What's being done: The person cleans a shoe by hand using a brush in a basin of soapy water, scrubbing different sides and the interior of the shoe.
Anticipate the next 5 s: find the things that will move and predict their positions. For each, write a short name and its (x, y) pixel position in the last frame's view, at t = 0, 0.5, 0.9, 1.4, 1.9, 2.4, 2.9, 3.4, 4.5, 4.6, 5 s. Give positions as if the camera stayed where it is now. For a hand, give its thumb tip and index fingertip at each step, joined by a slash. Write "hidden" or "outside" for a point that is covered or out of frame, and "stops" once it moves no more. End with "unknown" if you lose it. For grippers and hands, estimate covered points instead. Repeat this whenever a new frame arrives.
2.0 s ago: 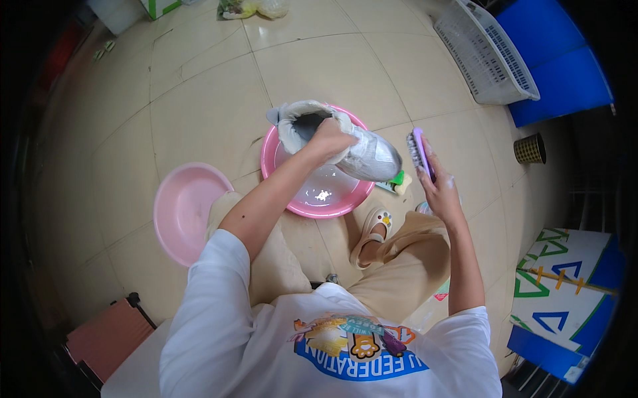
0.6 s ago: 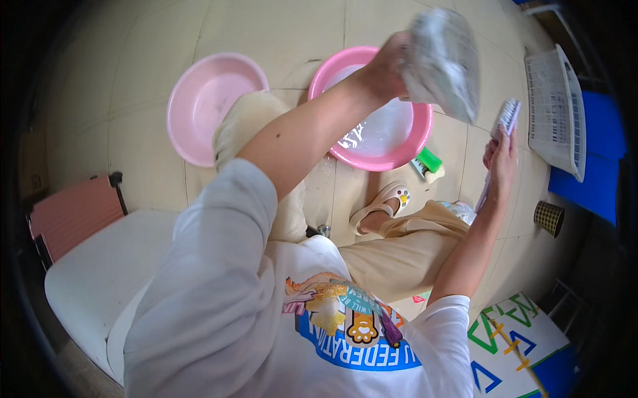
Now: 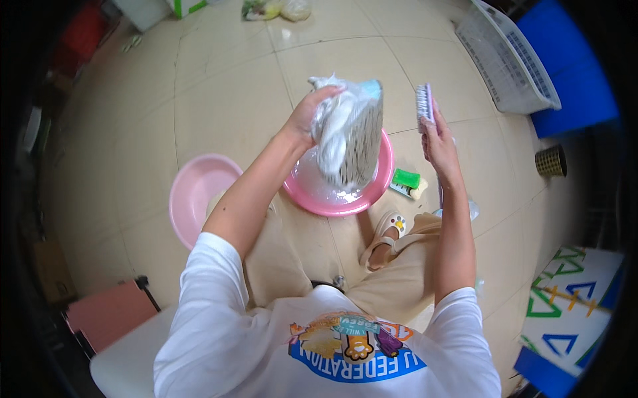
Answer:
white high-top sneaker: (348, 131) (354, 159) (342, 154) (346, 151) (345, 151) (350, 137) (359, 139) (358, 138) (357, 132) (355, 135) (350, 124)
purple scrub brush: (429, 121) (404, 104) (387, 109) (387, 105) (375, 118) (401, 105) (412, 117) (417, 128) (374, 108) (374, 112) (366, 111)
left hand: (335, 86)/(348, 90) (358, 129)/(362, 117) (343, 123)/(350, 109) (348, 128)/(352, 113) (358, 161)/(349, 153) (351, 175)/(342, 167) (354, 174)/(352, 171) (352, 169)/(352, 165) (360, 115)/(366, 117) (359, 116)/(365, 117) (354, 108)/(363, 109)
right hand: (424, 119)/(430, 100) (399, 119)/(404, 92) (388, 129)/(391, 97) (389, 129)/(391, 97) (376, 135)/(382, 102) (396, 120)/(404, 97) (388, 120)/(393, 113) (398, 118)/(396, 120) (368, 117)/(388, 81) (366, 117)/(389, 80) (375, 116)/(383, 83)

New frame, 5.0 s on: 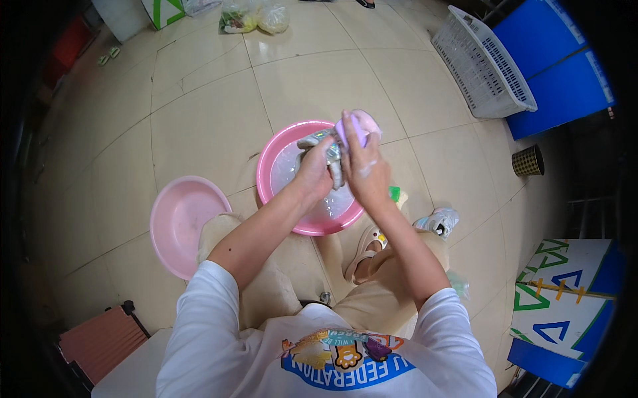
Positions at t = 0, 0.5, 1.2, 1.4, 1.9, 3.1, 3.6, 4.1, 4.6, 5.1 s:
white high-top sneaker: (333, 149) (339, 156) (334, 160) (333, 162) (337, 160) (330, 153) (326, 153) (328, 153) (336, 149) (344, 164)
purple scrub brush: (349, 137) (371, 137) (377, 141) (374, 146) (383, 145) (366, 159) (364, 145) (366, 163) (393, 189) (369, 200)
left hand: (337, 133)/(345, 134) (331, 140)/(338, 139) (329, 145)/(334, 143) (327, 146)/(333, 145) (348, 167)/(347, 166) (344, 161)/(346, 156) (345, 166)/(347, 163) (339, 161)/(342, 157) (330, 152)/(332, 142) (318, 138)/(345, 145)
right hand: (358, 142)/(367, 108) (364, 147)/(375, 114) (378, 143)/(393, 112) (371, 154)/(383, 120) (367, 165)/(370, 132) (361, 171)/(370, 137) (355, 158)/(364, 126) (356, 173)/(365, 141) (397, 157)/(387, 157) (381, 160)/(366, 169)

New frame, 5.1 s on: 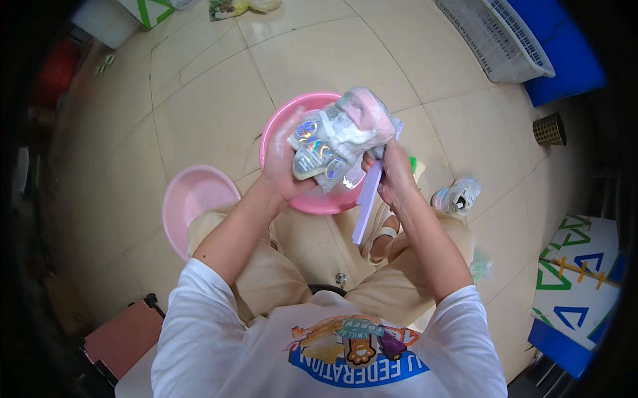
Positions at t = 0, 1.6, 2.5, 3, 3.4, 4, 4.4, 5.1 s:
white high-top sneaker: (341, 135) (341, 132) (318, 149) (331, 159) (330, 163) (324, 167) (328, 153) (321, 162)
purple scrub brush: (375, 174) (372, 137) (334, 136) (358, 128) (364, 131) (357, 138) (359, 130) (329, 133)
left hand: (304, 109)/(337, 114) (357, 151)/(353, 146) (328, 157)/(331, 144) (327, 162)/(329, 153) (324, 167)/(327, 155) (316, 155)/(317, 146) (323, 127)/(314, 125) (311, 109)/(318, 121)
right hand: (385, 128)/(369, 139) (365, 133)/(367, 108) (341, 142)/(349, 109) (349, 124)/(357, 99) (346, 129)/(344, 123) (344, 150)/(338, 142) (342, 134)/(342, 131) (334, 137)/(341, 100)

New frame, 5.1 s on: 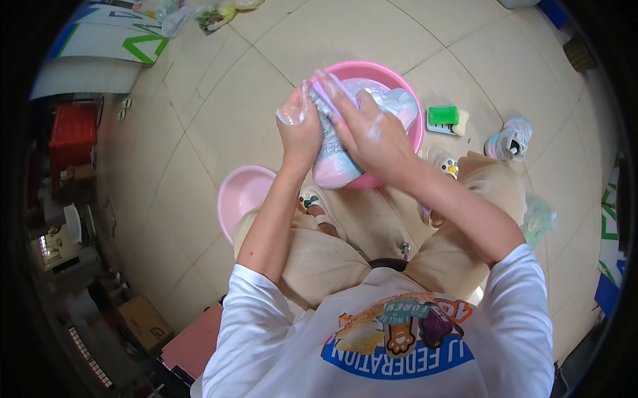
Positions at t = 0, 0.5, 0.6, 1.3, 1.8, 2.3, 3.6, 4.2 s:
white high-top sneaker: (341, 137) (336, 135) (348, 134) (344, 136) (333, 138) (334, 143) (342, 136) (349, 120)
purple scrub brush: (337, 105) (328, 104) (350, 95) (335, 97) (352, 102) (326, 88) (368, 94) (366, 96)
left hand: (311, 87)/(325, 96) (303, 84)/(317, 93) (307, 85)/(319, 96) (301, 86)/(316, 98) (269, 90)/(287, 108) (292, 90)/(312, 102) (324, 111)/(321, 128) (334, 113)/(340, 120)
right hand: (345, 108)/(336, 68) (337, 110)/(329, 70) (343, 102)/(337, 65) (330, 99)/(326, 68) (336, 77)/(327, 60) (321, 94)/(320, 54) (337, 100)/(352, 92) (343, 102)/(347, 106)

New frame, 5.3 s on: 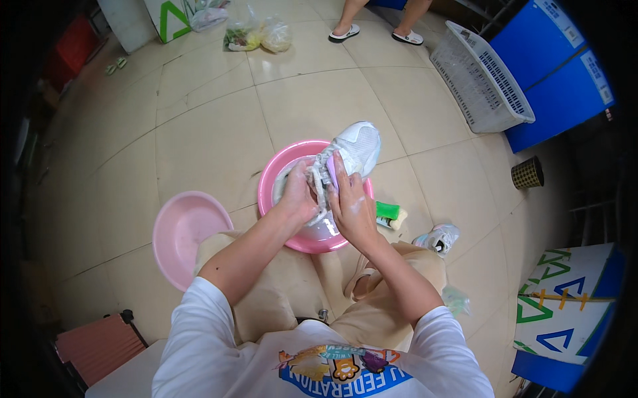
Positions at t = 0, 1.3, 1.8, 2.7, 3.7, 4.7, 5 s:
white high-top sneaker: (341, 164) (338, 172) (338, 162) (341, 161) (344, 164) (325, 162) (338, 159)
purple scrub brush: (334, 177) (330, 181) (341, 164) (335, 169) (383, 141) (381, 160) (397, 138)
left hand: (314, 159)/(332, 157) (308, 162)/(327, 162) (310, 156)/(327, 154) (308, 154)/(327, 150) (314, 153)/(340, 152) (288, 155)/(312, 153) (296, 154)/(319, 149)
right hand: (333, 192)/(339, 155) (327, 193)/(336, 158) (339, 180)/(340, 145) (340, 184)/(333, 147) (364, 161)/(370, 128) (378, 168)/(398, 139) (387, 149)/(409, 120)

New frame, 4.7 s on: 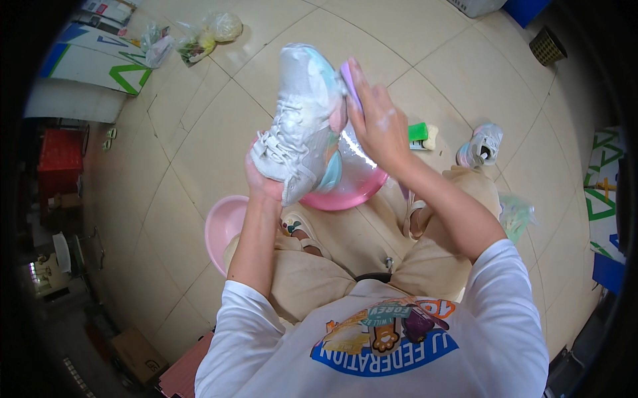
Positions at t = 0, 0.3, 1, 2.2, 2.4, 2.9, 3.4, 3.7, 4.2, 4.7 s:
white high-top sneaker: (302, 121) (311, 113) (306, 105) (305, 98) (297, 112) (290, 128) (288, 138) (293, 140) (300, 139) (342, 147)
purple scrub brush: (352, 92) (353, 59) (330, 84) (312, 107) (321, 86) (361, 71) (310, 128) (301, 138) (346, 103) (383, 75)
left hand: (263, 135)/(283, 121) (266, 131)/(284, 115) (269, 117)/(287, 100) (267, 115)/(284, 102) (301, 124)/(307, 115) (326, 144)/(326, 131) (326, 156)/(322, 140) (328, 152)/(321, 132) (334, 152)/(327, 133) (334, 142)/(335, 142)
right hand: (355, 101)/(355, 60) (351, 76)/(352, 33) (333, 109)/(317, 71) (317, 127)/(296, 88) (325, 108)/(308, 68) (354, 99)/(343, 62) (330, 130)/(312, 94) (321, 143)/(301, 109) (345, 118)/(332, 87) (379, 79)/(373, 46)

